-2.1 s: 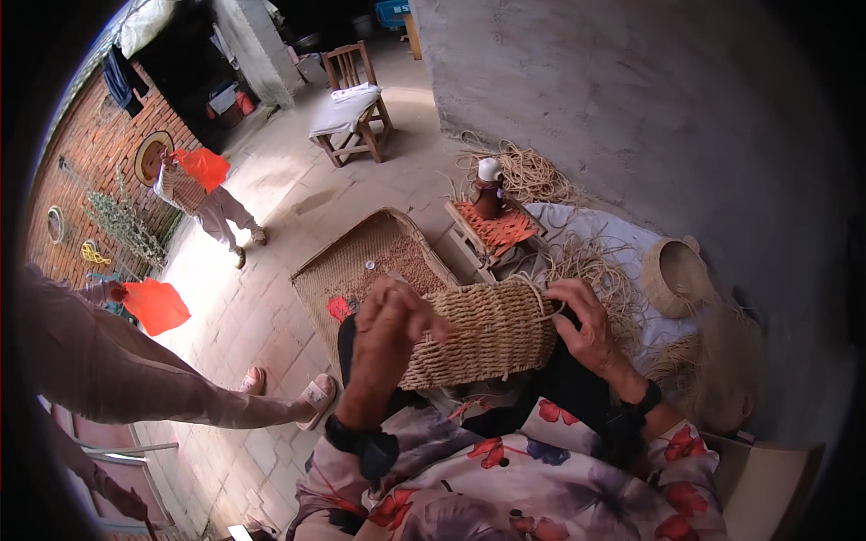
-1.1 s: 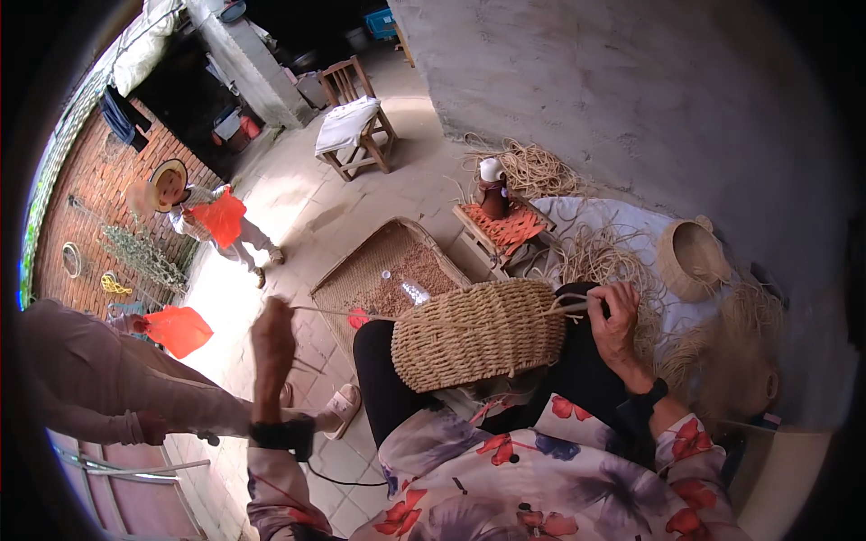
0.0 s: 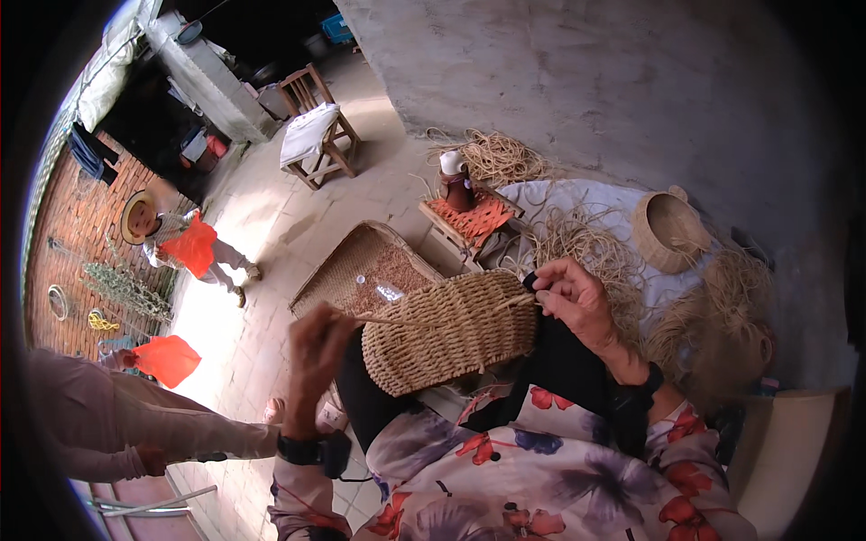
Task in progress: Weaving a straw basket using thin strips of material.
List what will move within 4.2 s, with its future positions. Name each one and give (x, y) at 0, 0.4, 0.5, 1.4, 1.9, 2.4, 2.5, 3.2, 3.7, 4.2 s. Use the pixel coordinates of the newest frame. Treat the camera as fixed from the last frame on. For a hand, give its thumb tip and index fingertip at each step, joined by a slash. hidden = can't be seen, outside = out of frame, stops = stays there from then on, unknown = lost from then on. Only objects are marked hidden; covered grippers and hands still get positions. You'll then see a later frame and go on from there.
oval woven straw basket: (449, 330) (449, 330) (449, 331) (364, 355) stops
thin straw weaving strand: (419, 321) (360, 335) (342, 332) (403, 350) (411, 351) (425, 371) (422, 362) (429, 361) (432, 370) (449, 400)
left hand: (347, 319)/(337, 330) (281, 332)/(285, 337) (298, 317)/(311, 308) (391, 352)/(391, 345) (412, 359)/(412, 352) (416, 374)/(411, 367) (417, 365)/(409, 361) (421, 365)/(417, 363) (424, 370)/(425, 380) (425, 379)/(418, 370)
right hand: (548, 291)/(545, 277) (544, 274)/(540, 272) (515, 282)/(512, 280) (412, 357)/(408, 348) (415, 345)/(421, 341) (434, 358)/(433, 359) (432, 360)/(433, 353) (438, 366)/(441, 358) (447, 368)/(440, 368) (436, 362)/(440, 365)

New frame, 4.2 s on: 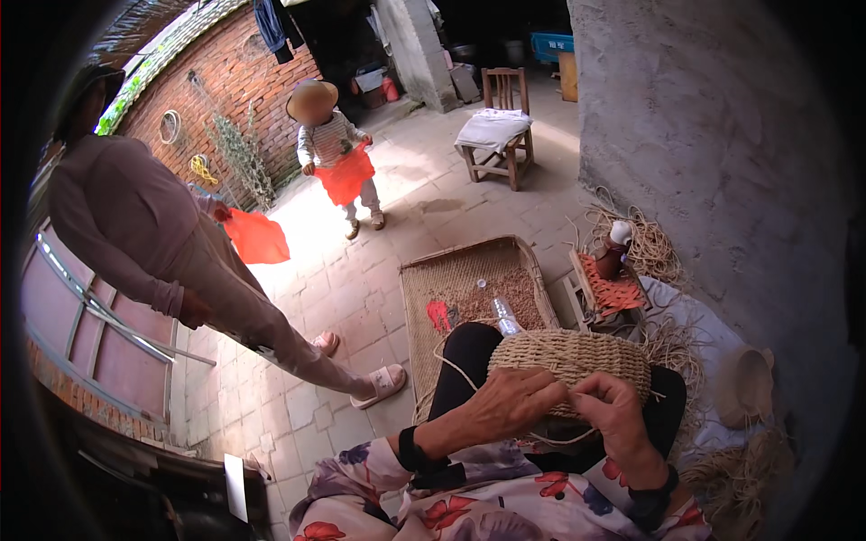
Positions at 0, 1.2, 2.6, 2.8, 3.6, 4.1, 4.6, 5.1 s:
oval woven straw basket: (568, 368) (568, 368) (569, 361) (584, 354) (586, 359) (580, 363) (576, 363) (571, 361)
thin straw weaving strand: (562, 433) (497, 413) (624, 356) (630, 358) (620, 358) (614, 361) (622, 358) (625, 350)
left hand: (551, 406)/(552, 395) (579, 447)/(589, 393) (550, 381)/(581, 383) (558, 371)/(587, 379) (561, 382)/(590, 383) (565, 385)/(586, 372) (571, 397)/(584, 373) (566, 397)/(581, 376)
right hand: (572, 397)/(571, 401) (589, 400)/(590, 398) (623, 374)/(627, 370) (634, 370)/(635, 367) (624, 368)/(631, 364) (619, 371)/(624, 364) (623, 379)/(629, 373) (617, 387)/(616, 376)

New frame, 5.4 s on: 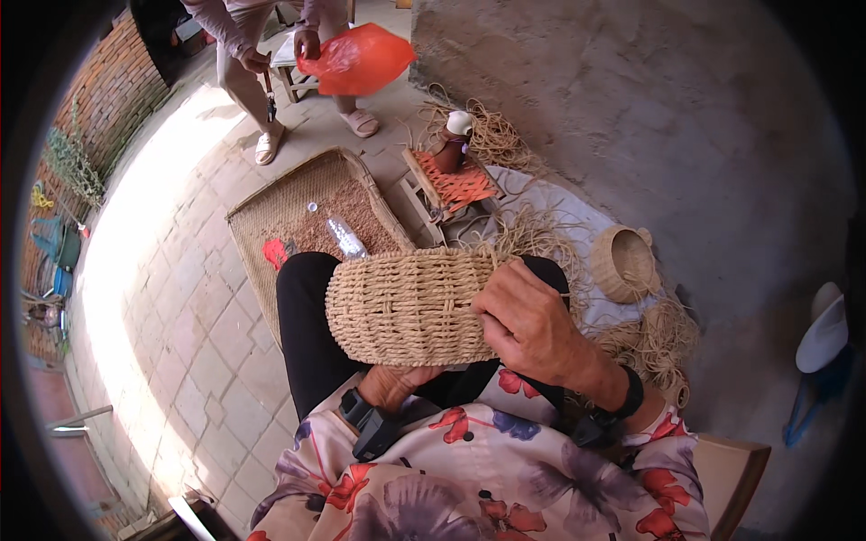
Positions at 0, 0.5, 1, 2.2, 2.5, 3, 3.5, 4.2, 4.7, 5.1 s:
oval woven straw basket: (422, 307) (494, 295) (544, 301) (451, 310) (449, 313) (453, 308) (451, 308) (451, 308) (466, 309) (480, 309)
thin straw weaving strand: (494, 265) (605, 321) (638, 344) (487, 306) (542, 268) (495, 306) (492, 308) (495, 306) (494, 290) (543, 288)
left hand: (436, 332)/(446, 300) (457, 331)/(458, 317) (490, 322)/(497, 318) (438, 309)/(473, 304) (445, 320)/(479, 310) (432, 316)/(461, 295) (459, 318)/(466, 302) (435, 295)/(470, 288) (418, 395)/(422, 389) (460, 307)/(454, 315)
right hand: (494, 317)/(488, 310) (465, 311)/(474, 297) (523, 320)/(537, 303) (497, 313)/(501, 306) (513, 333)/(507, 321) (521, 328)/(512, 312) (512, 319)/(500, 314) (504, 314)/(507, 307) (513, 288)/(515, 286) (558, 304)/(546, 263)

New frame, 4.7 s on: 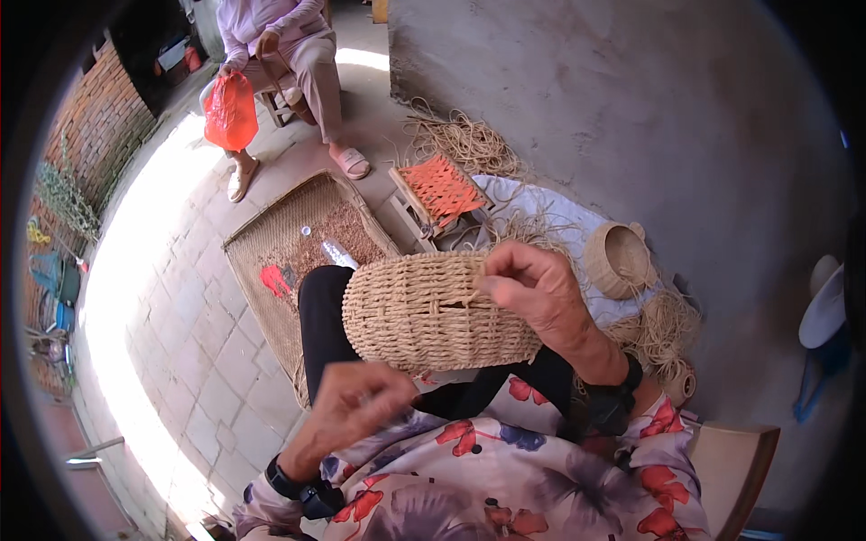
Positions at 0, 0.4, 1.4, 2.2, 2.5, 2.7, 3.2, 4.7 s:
thin straw weaving strand: (474, 293) (520, 284) (529, 301) (284, 299) (274, 302) (308, 305) (308, 305) (514, 323)
left hand: (406, 403)/(410, 397) (435, 310)/(432, 318) (387, 305)/(385, 301) (168, 259)/(176, 274) (176, 254)/(184, 266) (195, 296)/(197, 302) (388, 333)/(413, 311) (429, 321)/(444, 319)
right hand: (486, 285)/(488, 283) (539, 299)/(521, 259) (544, 305)/(544, 293) (503, 251)/(494, 254) (501, 249)/(497, 258) (509, 252)/(504, 259) (523, 251)/(507, 254) (524, 294)/(519, 289)

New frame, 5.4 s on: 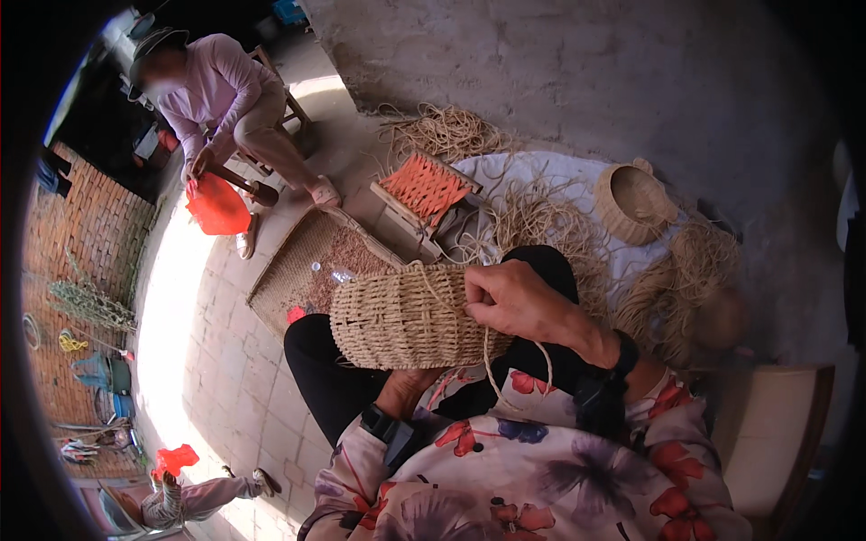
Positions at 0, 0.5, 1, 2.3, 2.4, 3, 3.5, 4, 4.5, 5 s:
oval woven straw basket: (422, 316) (421, 313) (414, 315) (423, 313) (424, 313) (415, 315) (428, 306) (407, 318) (404, 316) (397, 320)
thin straw weaving strand: (487, 345) (480, 345) (479, 370) (393, 308) (409, 315) (398, 331) (398, 330) (397, 328) (395, 332) (377, 335)
left hand: (424, 331)/(445, 313) (418, 329)/(440, 307) (418, 333)/(440, 309) (415, 317)/(441, 300) (415, 316)/(442, 301) (440, 323)/(459, 306) (457, 326)/(465, 305) (412, 321)/(435, 302) stops
right hand: (472, 306)/(479, 297) (482, 303)/(485, 293) (468, 316)/(460, 312) (424, 311)/(431, 303) (430, 315)/(434, 303) (445, 313)/(433, 311) (451, 309)/(441, 303) (435, 312)/(422, 308) (432, 315)/(420, 312) (422, 329)/(416, 323)

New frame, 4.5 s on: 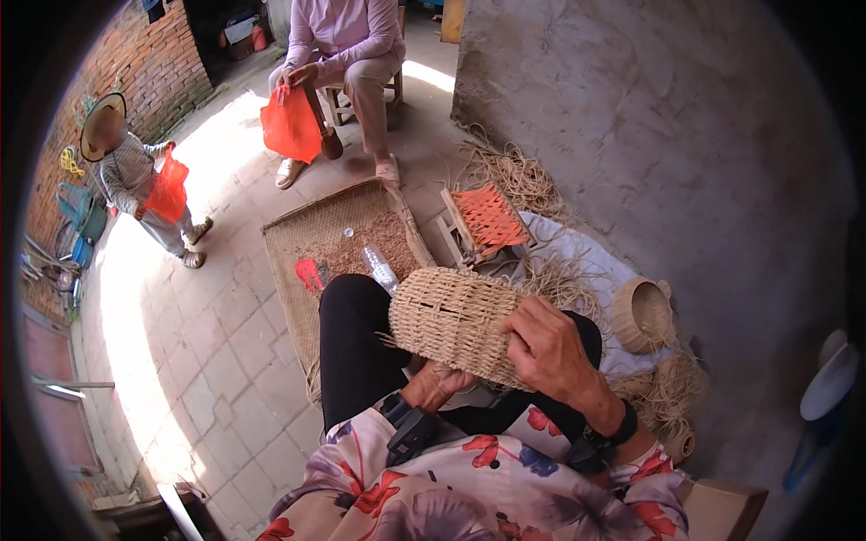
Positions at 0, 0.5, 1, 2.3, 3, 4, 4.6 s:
oval woven straw basket: (470, 325) (466, 325) (494, 331) stops
thin straw weaving strand: (506, 337) (485, 332) (490, 305) (465, 301) (457, 303) (321, 287) (461, 300)
left hand: (463, 327)/(487, 321) (464, 329)/(493, 326) (451, 328)/(453, 315) (450, 318)/(457, 310) (448, 317)/(453, 308) (289, 259)/(287, 235) (450, 308)/(455, 304)
right hand: (517, 335)/(512, 329) (502, 343)/(504, 336) (504, 304)/(506, 296) (529, 296)/(499, 282) (525, 303)/(499, 282) (521, 299)/(504, 282) (521, 299)/(511, 284)

